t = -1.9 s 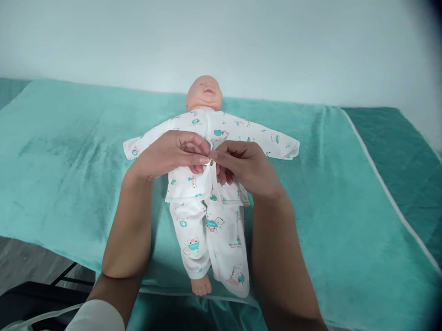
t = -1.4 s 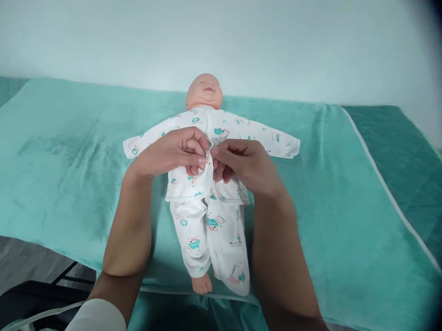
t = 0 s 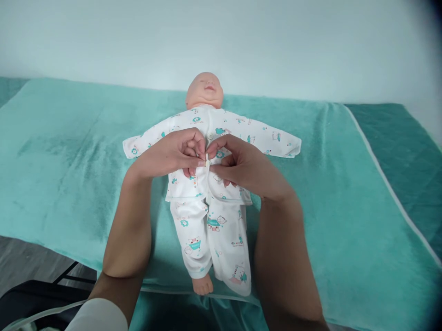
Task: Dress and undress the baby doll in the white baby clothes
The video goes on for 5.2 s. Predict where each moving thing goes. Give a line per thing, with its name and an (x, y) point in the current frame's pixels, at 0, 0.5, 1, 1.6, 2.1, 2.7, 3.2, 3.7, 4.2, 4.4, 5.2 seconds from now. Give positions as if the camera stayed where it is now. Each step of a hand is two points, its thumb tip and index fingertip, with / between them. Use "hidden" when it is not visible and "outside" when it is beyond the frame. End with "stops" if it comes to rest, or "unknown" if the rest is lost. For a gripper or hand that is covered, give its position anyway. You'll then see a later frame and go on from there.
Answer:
left hand: (209, 167)/(202, 155) (200, 167)/(206, 162) (202, 164)/(209, 165) (200, 163)/(204, 165) (202, 164)/(199, 169) (197, 163)/(201, 170) (203, 163)/(201, 169) (203, 163)/(202, 169) (203, 165)/(202, 172) (200, 166)/(199, 173) (203, 149)/(198, 156)
right hand: (211, 169)/(210, 157) (210, 169)/(210, 157) (208, 169)/(209, 156) (211, 162)/(210, 152) (214, 173)/(215, 174) (212, 174)/(212, 176) (211, 174)/(215, 175) (212, 175)/(216, 175) (208, 173)/(216, 174) (209, 173)/(215, 174) (219, 148)/(226, 151)

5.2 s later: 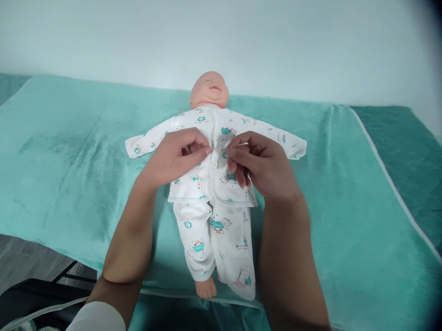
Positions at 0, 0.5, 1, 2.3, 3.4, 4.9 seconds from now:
left hand: (208, 150)/(203, 156) (214, 138)/(227, 119) (212, 131)/(222, 111) (212, 129)/(218, 114) (211, 129)/(217, 113) (209, 129)/(216, 117)
right hand: (225, 149)/(231, 151) (229, 136)/(228, 130) (215, 138)/(213, 117) (213, 129)/(211, 114) (215, 127)/(205, 119) (218, 129)/(209, 125)

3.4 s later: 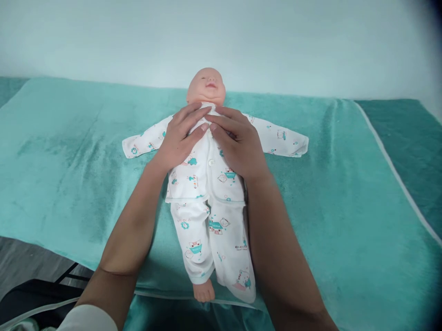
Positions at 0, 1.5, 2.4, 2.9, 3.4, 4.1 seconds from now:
left hand: (206, 127)/(213, 111) (205, 128)/(213, 115) (205, 128)/(212, 113) (206, 127)/(212, 113) (206, 127)/(212, 114) (155, 149)/(149, 133)
right hand: (211, 125)/(201, 117) (214, 127)/(205, 123) (215, 126)/(205, 123) (214, 126)/(206, 123) (215, 127)/(206, 123) (236, 127)/(237, 117)

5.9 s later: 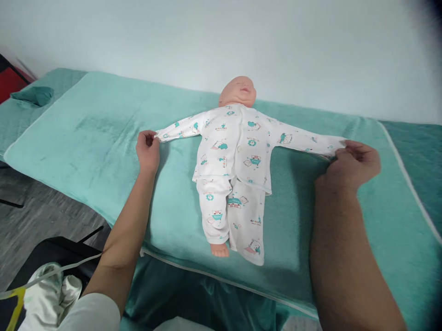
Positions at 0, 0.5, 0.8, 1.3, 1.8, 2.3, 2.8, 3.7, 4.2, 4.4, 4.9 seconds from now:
white baby shirt with teal prints: (233, 143) (239, 144) (256, 168) stops
white baby pants with teal prints: (232, 214) (232, 214) (232, 214) (231, 205) (231, 204) (229, 207) (230, 204) (228, 206) (228, 197) stops
left hand: (156, 140)/(155, 135) (161, 152)/(165, 136) (164, 168)/(169, 159) (216, 246)/(218, 228) (209, 247)/(217, 239) (202, 245)/(209, 239) (207, 242)/(204, 240) (199, 238)/(206, 233) (201, 226)/(209, 219) stops
right hand: (337, 154)/(344, 143) (319, 152)/(328, 138) (273, 168)/(275, 158) (228, 251)/(219, 241) (220, 242)/(216, 235) (222, 256)/(217, 261) (218, 249)/(215, 252) (243, 252)/(251, 246) (252, 246)/(252, 249) (238, 237)/(246, 234) (229, 226)/(241, 222)

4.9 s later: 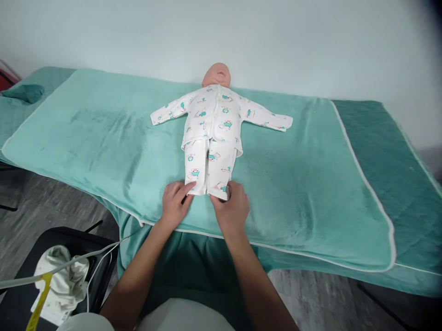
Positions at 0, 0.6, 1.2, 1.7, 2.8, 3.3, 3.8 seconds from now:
crumpled off-white baby clothes: (61, 277) (61, 277) (61, 277) (61, 277) (61, 277) (58, 284) (99, 205)
left hand: (192, 193)/(194, 183) (192, 196)/(195, 188) (187, 186)/(188, 177) (189, 133)/(189, 127) (88, 225)/(80, 218) (71, 274)/(52, 276) (116, 206)/(92, 201)
right hand: (213, 189)/(223, 185) (226, 202)/(227, 203) (253, 171)/(250, 165) (227, 140)/(225, 130) unknown

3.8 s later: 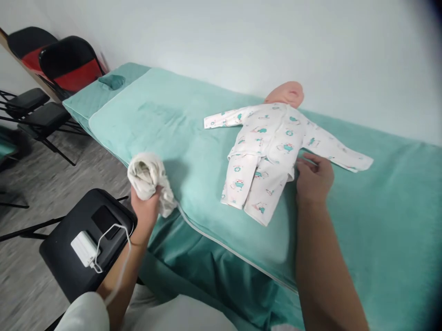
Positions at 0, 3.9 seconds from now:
crumpled off-white baby clothes: (149, 181) (380, 220)
left hand: (158, 187)/(141, 176) (184, 273)/(195, 270)

